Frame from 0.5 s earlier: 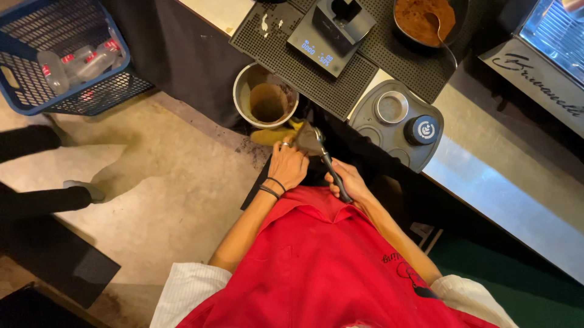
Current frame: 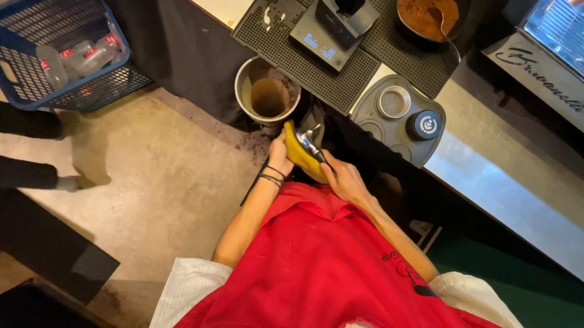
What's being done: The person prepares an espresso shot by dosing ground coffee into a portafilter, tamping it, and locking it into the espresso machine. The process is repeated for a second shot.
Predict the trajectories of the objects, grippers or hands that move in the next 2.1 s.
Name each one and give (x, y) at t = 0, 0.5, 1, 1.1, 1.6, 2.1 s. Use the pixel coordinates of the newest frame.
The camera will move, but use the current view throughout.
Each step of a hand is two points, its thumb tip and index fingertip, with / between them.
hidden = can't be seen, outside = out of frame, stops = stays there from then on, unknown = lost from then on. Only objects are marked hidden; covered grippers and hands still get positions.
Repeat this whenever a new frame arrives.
steel portafilter with black handle: (316, 153) (319, 151) (316, 164) (316, 162) (335, 165) (378, 174)
yellow and grey cleaning cloth: (300, 153) (275, 139) (298, 153) (299, 147) (276, 134) hidden
left hand: (287, 128)/(295, 128) (295, 133)/(293, 132) (303, 137)/(307, 151) (297, 134)/(304, 147) (289, 139)/(288, 138) (400, 121)/(409, 104)
right hand: (320, 164)/(320, 149) (327, 167)/(324, 151) (327, 171)/(320, 160) (325, 170)/(319, 159) (334, 187)/(330, 182) (381, 194)/(376, 187)

